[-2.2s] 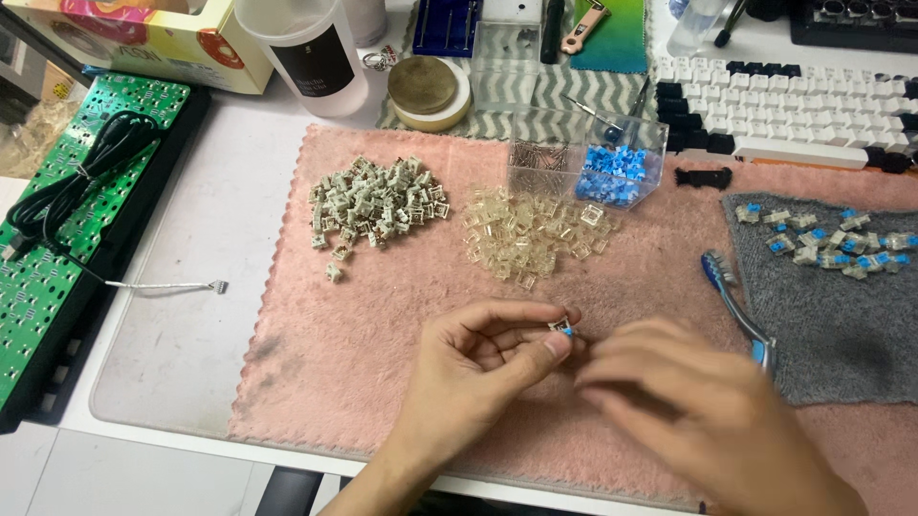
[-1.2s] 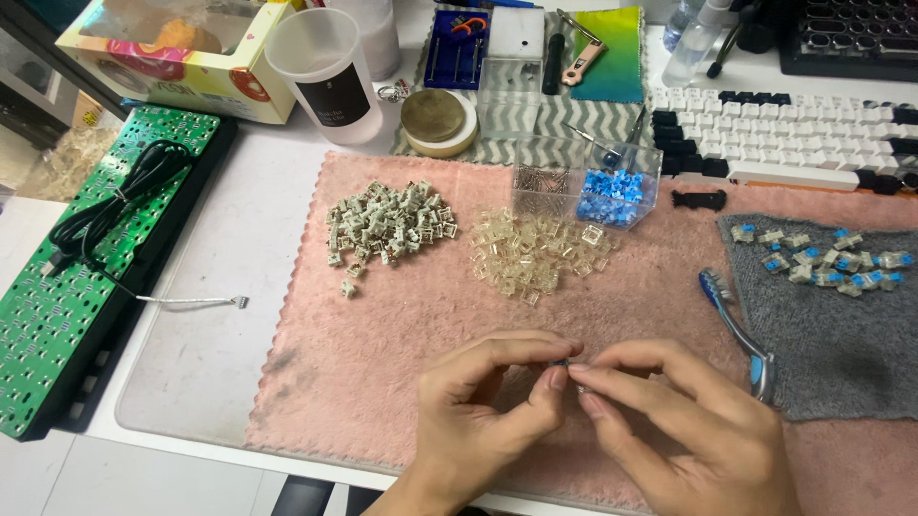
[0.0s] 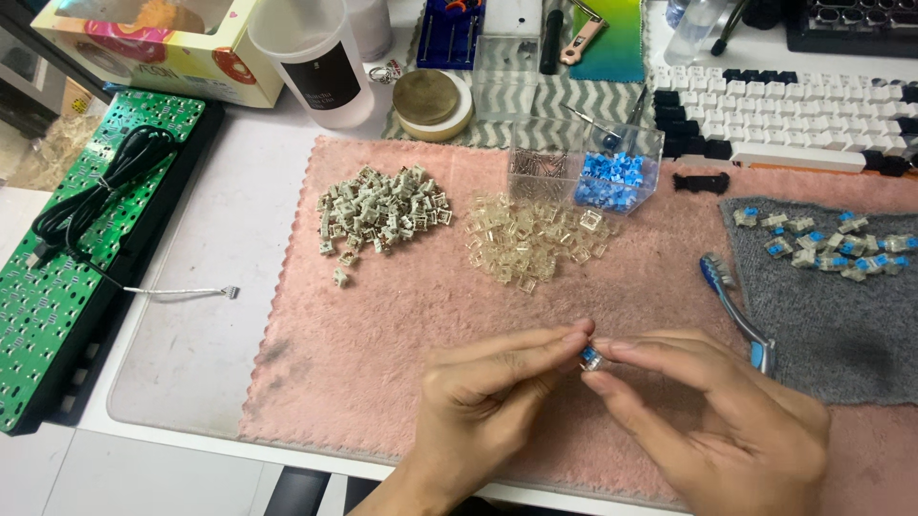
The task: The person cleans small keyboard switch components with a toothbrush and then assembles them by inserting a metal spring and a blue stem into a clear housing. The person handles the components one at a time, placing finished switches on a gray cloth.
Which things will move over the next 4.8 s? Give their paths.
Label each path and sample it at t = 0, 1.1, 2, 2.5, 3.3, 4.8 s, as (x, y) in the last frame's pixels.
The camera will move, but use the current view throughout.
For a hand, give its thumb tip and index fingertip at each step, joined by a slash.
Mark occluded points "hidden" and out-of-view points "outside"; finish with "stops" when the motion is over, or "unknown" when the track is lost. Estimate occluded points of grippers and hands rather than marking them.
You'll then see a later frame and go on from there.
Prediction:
keyboard switch with blue stem: (588, 355) (597, 355) (571, 361) (567, 360) (569, 360) (580, 352)
left hand: (573, 368)/(586, 341) (578, 369)/(589, 340) (576, 381)/(556, 299) (574, 380)/(549, 300) (575, 380)/(553, 308) (575, 383)/(547, 300)
right hand: (590, 364)/(620, 343) (601, 371)/(621, 335) (595, 377)/(603, 345) (588, 378)/(605, 354) stops

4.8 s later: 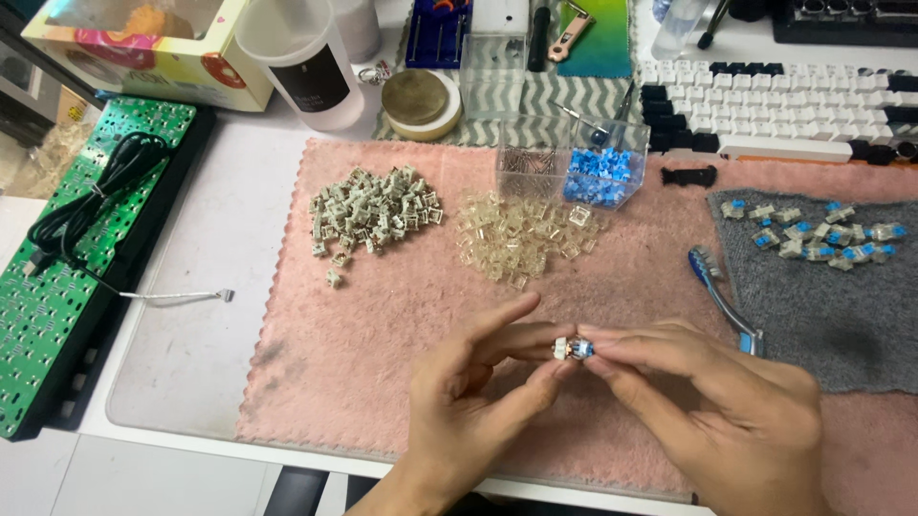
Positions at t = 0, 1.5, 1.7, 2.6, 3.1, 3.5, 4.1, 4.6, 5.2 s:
keyboard switch with blue stem: (569, 348) (581, 370) (585, 374) (589, 387) (593, 371) (586, 378) (587, 391) (562, 388) (791, 229)
clear switch housing: (584, 348) (591, 372) (592, 376) (591, 386) (593, 371) (593, 376) hidden hidden hidden
left hand: (565, 378)/(536, 298) (574, 391)/(558, 357) (579, 399)/(567, 370) (567, 392)/(572, 389) (584, 393)/(578, 366) (583, 389)/(576, 370) (587, 393)/(583, 383) (572, 394)/(576, 365) (604, 376)/(612, 373)
right hand: (593, 363)/(600, 346) (602, 383)/(597, 364) (605, 387)/(596, 369) (599, 392)/(591, 379) (602, 382)/(598, 368) (608, 381)/(592, 360) (604, 391)/(595, 374) (588, 398)/(594, 371) (822, 236)/(819, 208)

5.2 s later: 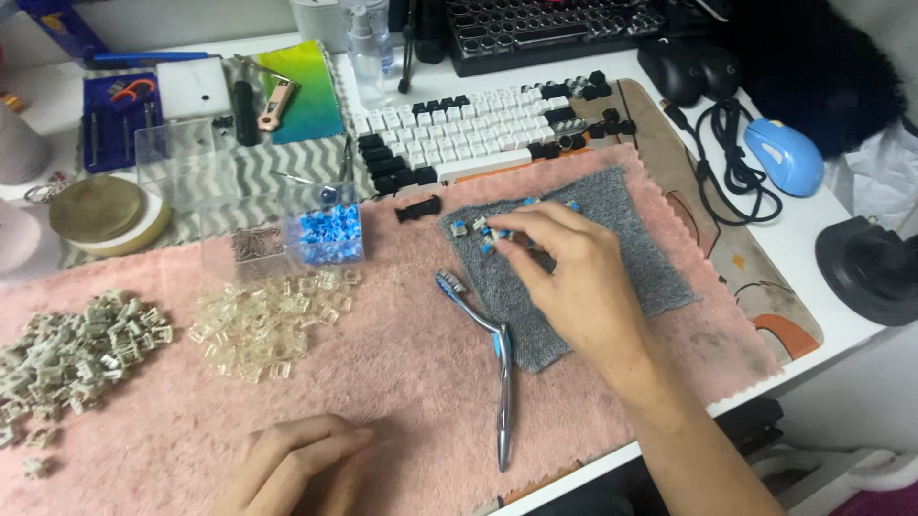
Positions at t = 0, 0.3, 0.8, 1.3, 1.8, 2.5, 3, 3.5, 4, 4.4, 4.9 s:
blue and silver toothbrush: (501, 344) (501, 344) (501, 344) (501, 344) (501, 344) (501, 344) (501, 344) (502, 351) (495, 427) outside outside
clear switch housing: hidden hidden hidden hidden (324, 319) (362, 405) (348, 417) (333, 431) (360, 433) (360, 486) (341, 456)
left hand: (363, 446)/(373, 438) (366, 459)/(376, 442) (328, 464)/(322, 434) (241, 442)/(244, 421) (246, 436)/(252, 417) (293, 468)/(302, 451) (352, 453)/(371, 418) (352, 447)/(336, 429) (372, 465)/(360, 420) (373, 510)/(369, 475) (343, 478)/(343, 427)
right hand: (497, 244)/(487, 222) (517, 240)/(480, 227) (390, 354)/(367, 341) (309, 349)/(302, 298) (310, 343)/(313, 316) (348, 426)/(348, 408) (500, 363)/(451, 349) (526, 366)/(479, 361) (476, 446)/(492, 454) outside outside

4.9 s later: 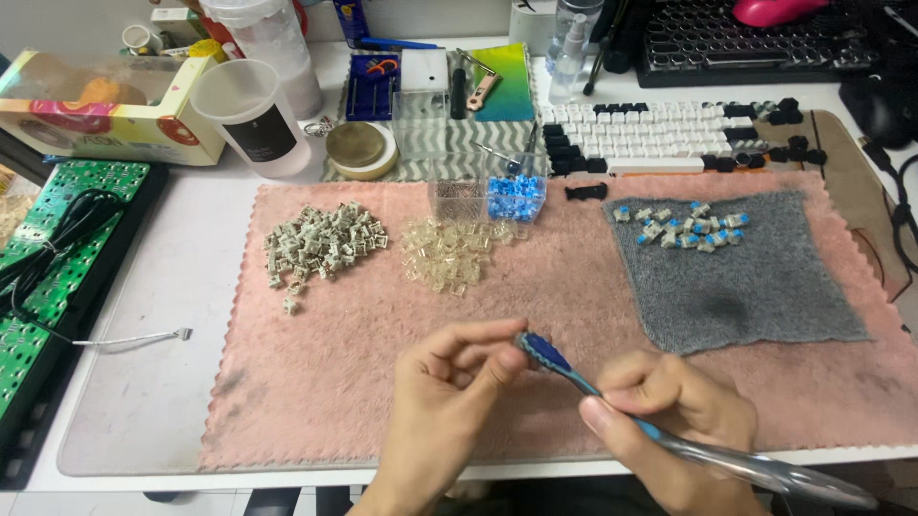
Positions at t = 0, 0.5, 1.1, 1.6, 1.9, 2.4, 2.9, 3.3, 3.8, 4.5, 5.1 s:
blue and silver toothbrush: (645, 430) (642, 423) (632, 412) (636, 410) (648, 409) (634, 408) (652, 413) (684, 391) (673, 408) (666, 406) (712, 367)
clear switch housing: (522, 344) (508, 337) (518, 349) (521, 348) (521, 342) (519, 349) (522, 350) (533, 347) (517, 366) (511, 363) (528, 338)
left hand: (524, 358)/(525, 325) (509, 356)/(507, 318) (542, 363)/(544, 343) (530, 361)/(534, 339) (520, 355)/(523, 329) (528, 364)/(526, 342) (525, 365)/(525, 337) (534, 365)/(535, 340) (531, 389)/(519, 359) (537, 385)/(514, 365) (539, 364)/(528, 331)
right hand: (589, 409)/(626, 423) (576, 403)/(619, 420) (570, 394)/(614, 412) (578, 393)/(616, 411) (584, 389)/(634, 414) (562, 388)/(601, 402) (583, 398)/(610, 409) (611, 383)/(651, 397) (595, 399)/(639, 407) (585, 399)/(634, 406) (651, 361)/(685, 375)

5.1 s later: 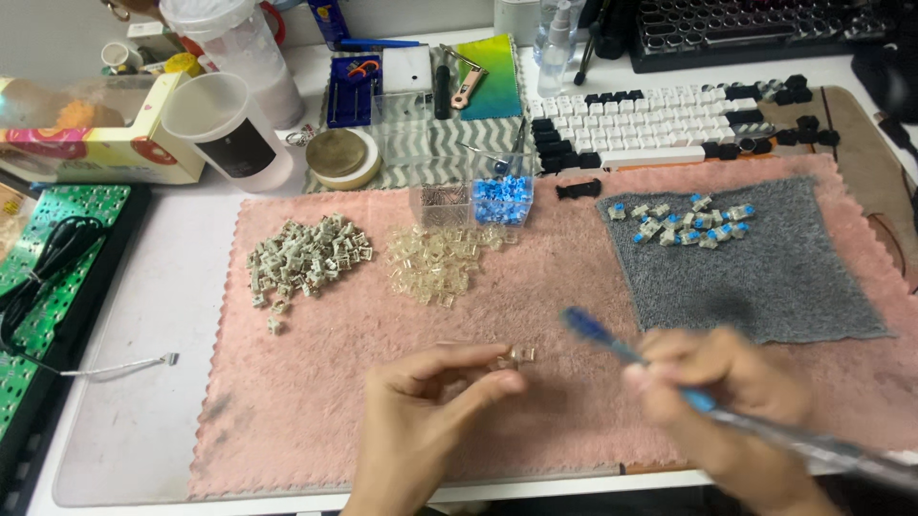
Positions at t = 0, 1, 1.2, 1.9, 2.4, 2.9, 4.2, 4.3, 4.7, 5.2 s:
blue and silver toothbrush: (696, 400) (710, 398) (698, 403) (655, 444) (642, 457) (663, 448) (641, 448) (656, 453) (665, 454) (682, 462)
clear switch housing: (506, 363) (574, 336) stops
clear switch housing: (516, 354) (511, 360) (513, 361) (520, 367) (509, 379) (521, 384) (534, 403) (519, 397) (527, 402) (542, 408)
left hand: (520, 388)/(510, 352) (531, 369)/(531, 352) (528, 381)/(528, 366) (533, 385)/(538, 356) (533, 404)/(535, 371) (535, 396)/(535, 362) (551, 421)/(551, 386) (530, 411)/(529, 376) (554, 424)/(551, 387) (543, 414)/(544, 387)
right hand: (639, 383)/(675, 399) (659, 377)/(687, 386) (649, 385)/(672, 384) (590, 425)/(588, 392) (579, 431)/(571, 419) (596, 427)/(583, 421) (577, 421)/(579, 413) (588, 430)/(589, 421) (600, 441)/(597, 436) (618, 446)/(617, 437)

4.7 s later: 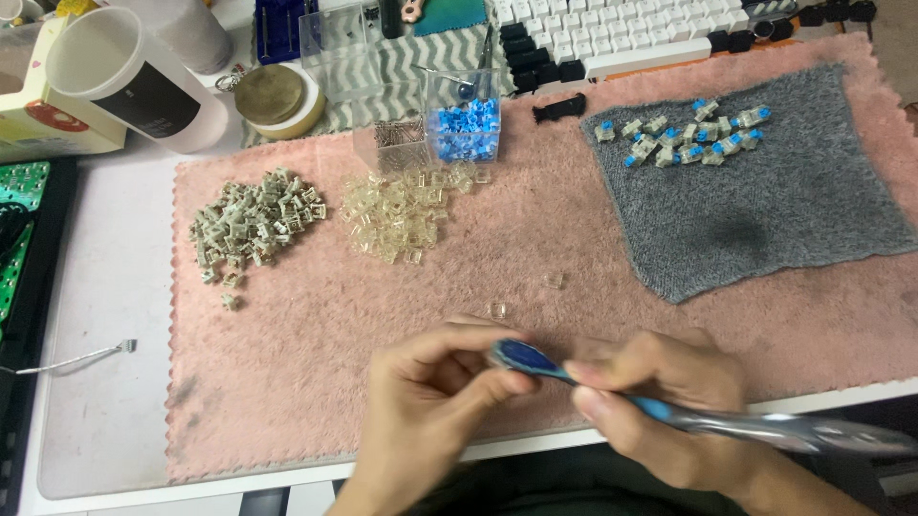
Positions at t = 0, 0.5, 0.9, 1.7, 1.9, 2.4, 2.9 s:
blue and silver toothbrush: (654, 409) (671, 422) (649, 424) (663, 403) (666, 419) (641, 400) (756, 316)
clear switch housing: (501, 360) (519, 362) (499, 380) (503, 370) (507, 374) hidden hidden
left hand: (526, 387)/(523, 344) (517, 372)/(518, 343) (516, 389)/(512, 326) (509, 401)/(522, 395) (508, 405)/(510, 390) (525, 462)/(550, 453) (537, 288)/(549, 265)
right hand: (581, 398)/(577, 393) (599, 407)/(597, 398) (570, 415)/(567, 412) (590, 392)/(573, 387) (594, 398)/(574, 399) (569, 421)/(563, 423) (685, 289)/(672, 286)

